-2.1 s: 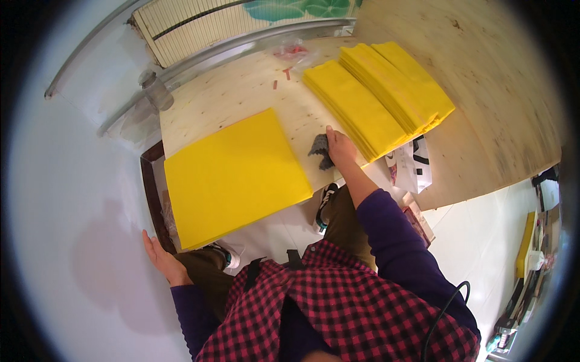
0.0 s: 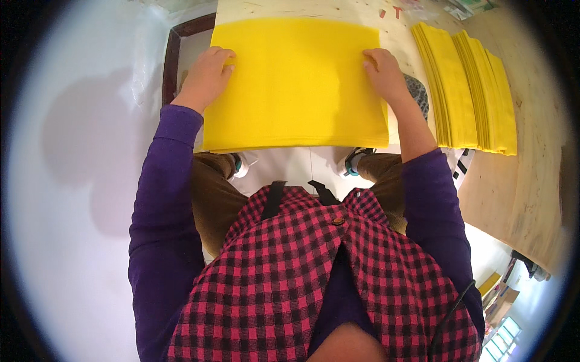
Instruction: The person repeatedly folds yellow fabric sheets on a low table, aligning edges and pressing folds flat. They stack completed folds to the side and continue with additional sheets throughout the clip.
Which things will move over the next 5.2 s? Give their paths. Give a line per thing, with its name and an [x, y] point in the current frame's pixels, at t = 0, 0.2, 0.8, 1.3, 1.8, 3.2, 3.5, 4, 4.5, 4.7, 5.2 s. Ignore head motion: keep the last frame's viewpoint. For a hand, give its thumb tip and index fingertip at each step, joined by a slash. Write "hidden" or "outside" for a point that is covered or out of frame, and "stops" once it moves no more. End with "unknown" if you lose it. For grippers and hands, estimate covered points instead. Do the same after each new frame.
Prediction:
stack of flat yellow fabric sheets: [295, 83] [295, 84] [298, 82] [298, 79] [297, 78] [298, 80] [300, 78] [302, 78] [301, 77] [305, 78] [307, 79]
left hand: [228, 68]/[231, 60] [228, 89]/[230, 79] [228, 86]/[229, 78] [223, 86]/[225, 78] [215, 92]/[217, 84] [223, 126]/[227, 106] stops
right hand: [366, 65]/[365, 56] [373, 85]/[371, 75] [368, 90]/[367, 81] [372, 86]/[371, 77] [373, 95]/[371, 87] [368, 130]/[371, 105] [380, 126]/[381, 109] [383, 121]/[383, 113] [386, 118]/[388, 115] [388, 119]/[389, 116] [391, 120]/[390, 109]

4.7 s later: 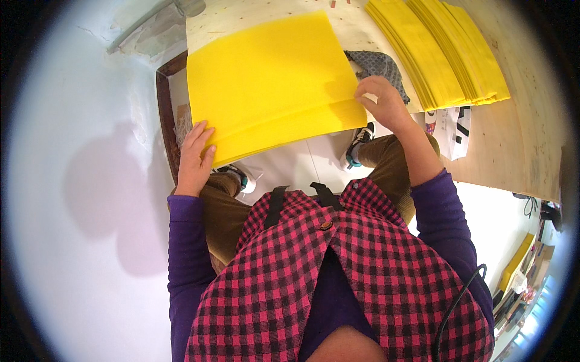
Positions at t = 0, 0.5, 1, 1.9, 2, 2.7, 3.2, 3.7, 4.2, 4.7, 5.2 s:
stack of flat yellow fabric sheets: [270, 84] [272, 84] [275, 85] [290, 82] [290, 82] [282, 86] stops
left hand: [210, 147]/[210, 129] [208, 146]/[205, 127] [195, 136]/[189, 120] [245, 117]/[244, 96] [288, 109]/[294, 88] [169, 136]/[173, 126] [182, 135]/[191, 123] [176, 147]/[178, 131] [162, 155]/[159, 141] [158, 162]/[156, 145] [222, 141]/[214, 115]
right hand: [361, 99]/[362, 95] [365, 99]/[362, 89] [368, 93]/[365, 81] [379, 82]/[378, 77] [373, 99]/[369, 96] [364, 112]/[362, 91] [366, 111]/[366, 91] [363, 117]/[368, 101] [415, 137]/[420, 135] [414, 140]/[417, 134] [415, 145]/[415, 141]

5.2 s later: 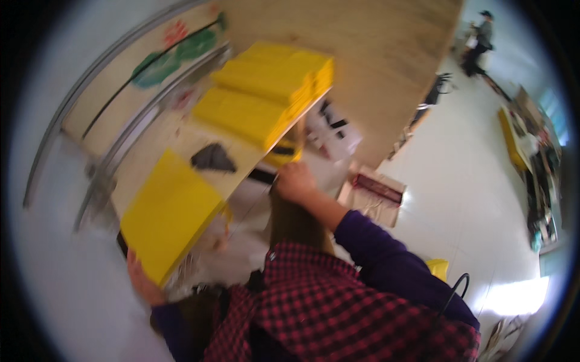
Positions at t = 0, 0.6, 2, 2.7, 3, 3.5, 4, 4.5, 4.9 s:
left hand: [141, 261]/[133, 249] [191, 198]/[192, 188] [203, 209]/[201, 195] [199, 205]/[198, 196] stops
right hand: [282, 181]/[284, 177] [225, 181]/[224, 182] [218, 202]/[223, 196] [216, 202]/[218, 191] [215, 202]/[217, 192] [214, 202]/[216, 193] stops

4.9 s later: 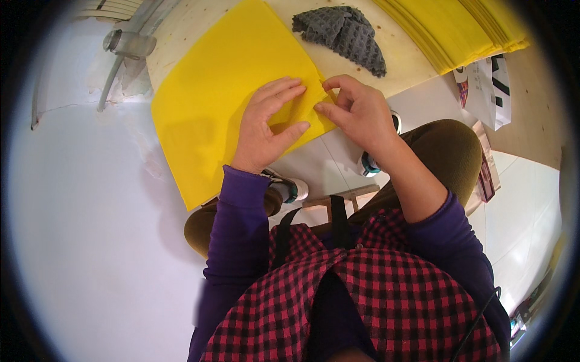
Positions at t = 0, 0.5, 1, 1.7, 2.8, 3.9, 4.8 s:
left hand: [304, 124]/[303, 90] [290, 120]/[296, 88] [285, 111]/[289, 92] [281, 108]/[296, 93] [296, 120]/[295, 97] [284, 108]/[277, 67] [297, 123]/[301, 106]
right hand: [319, 108]/[327, 92] [319, 104]/[327, 90] [351, 59]/[356, 58] [345, 43]/[345, 39] [319, 87]/[317, 79] [340, 101]/[334, 88] [328, 99]/[331, 94]

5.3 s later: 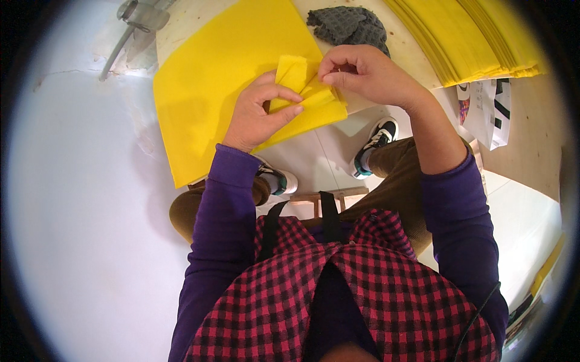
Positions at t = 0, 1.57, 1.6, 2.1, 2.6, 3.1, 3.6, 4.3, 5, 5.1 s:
left hand: [299, 110]/[297, 100] [295, 102]/[295, 98] [296, 102]/[295, 99] [295, 103]/[295, 97] [294, 105]/[294, 98] [303, 117]/[304, 73] [283, 113]/[299, 97] [275, 107]/[287, 102] stops
right hand: [328, 83]/[326, 78] [339, 96]/[319, 82] [339, 97]/[320, 83] [338, 100]/[321, 82] [335, 96]/[325, 85] [320, 86]/[327, 78] [308, 74]/[317, 69] [356, 44]/[361, 42] [341, 101]/[336, 88] [338, 102]/[335, 92]

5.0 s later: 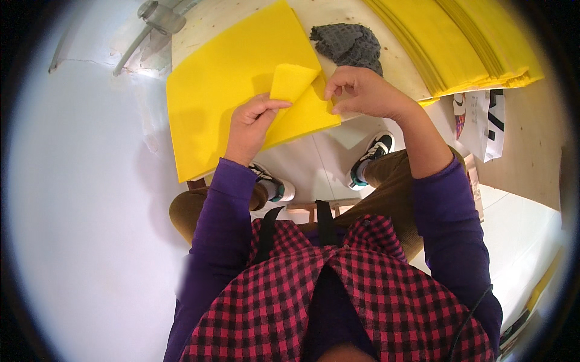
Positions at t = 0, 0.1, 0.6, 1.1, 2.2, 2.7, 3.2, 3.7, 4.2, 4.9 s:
left hand: [275, 111]/[287, 106] [275, 111]/[287, 106] [280, 113]/[288, 105] [286, 119]/[291, 106] [278, 112]/[279, 83] [281, 120]/[290, 102] [279, 116]/[285, 94] [273, 110]/[281, 91] [282, 122]/[288, 103] [279, 115]/[279, 97]
right hand: [336, 109]/[333, 97] [334, 110]/[331, 101] [330, 99]/[332, 96] [329, 97]/[331, 95] [331, 107]/[330, 101] [317, 95]/[319, 89] [318, 90]/[318, 81] [328, 105]/[327, 98] [313, 93]/[316, 86] [337, 116]/[332, 104]

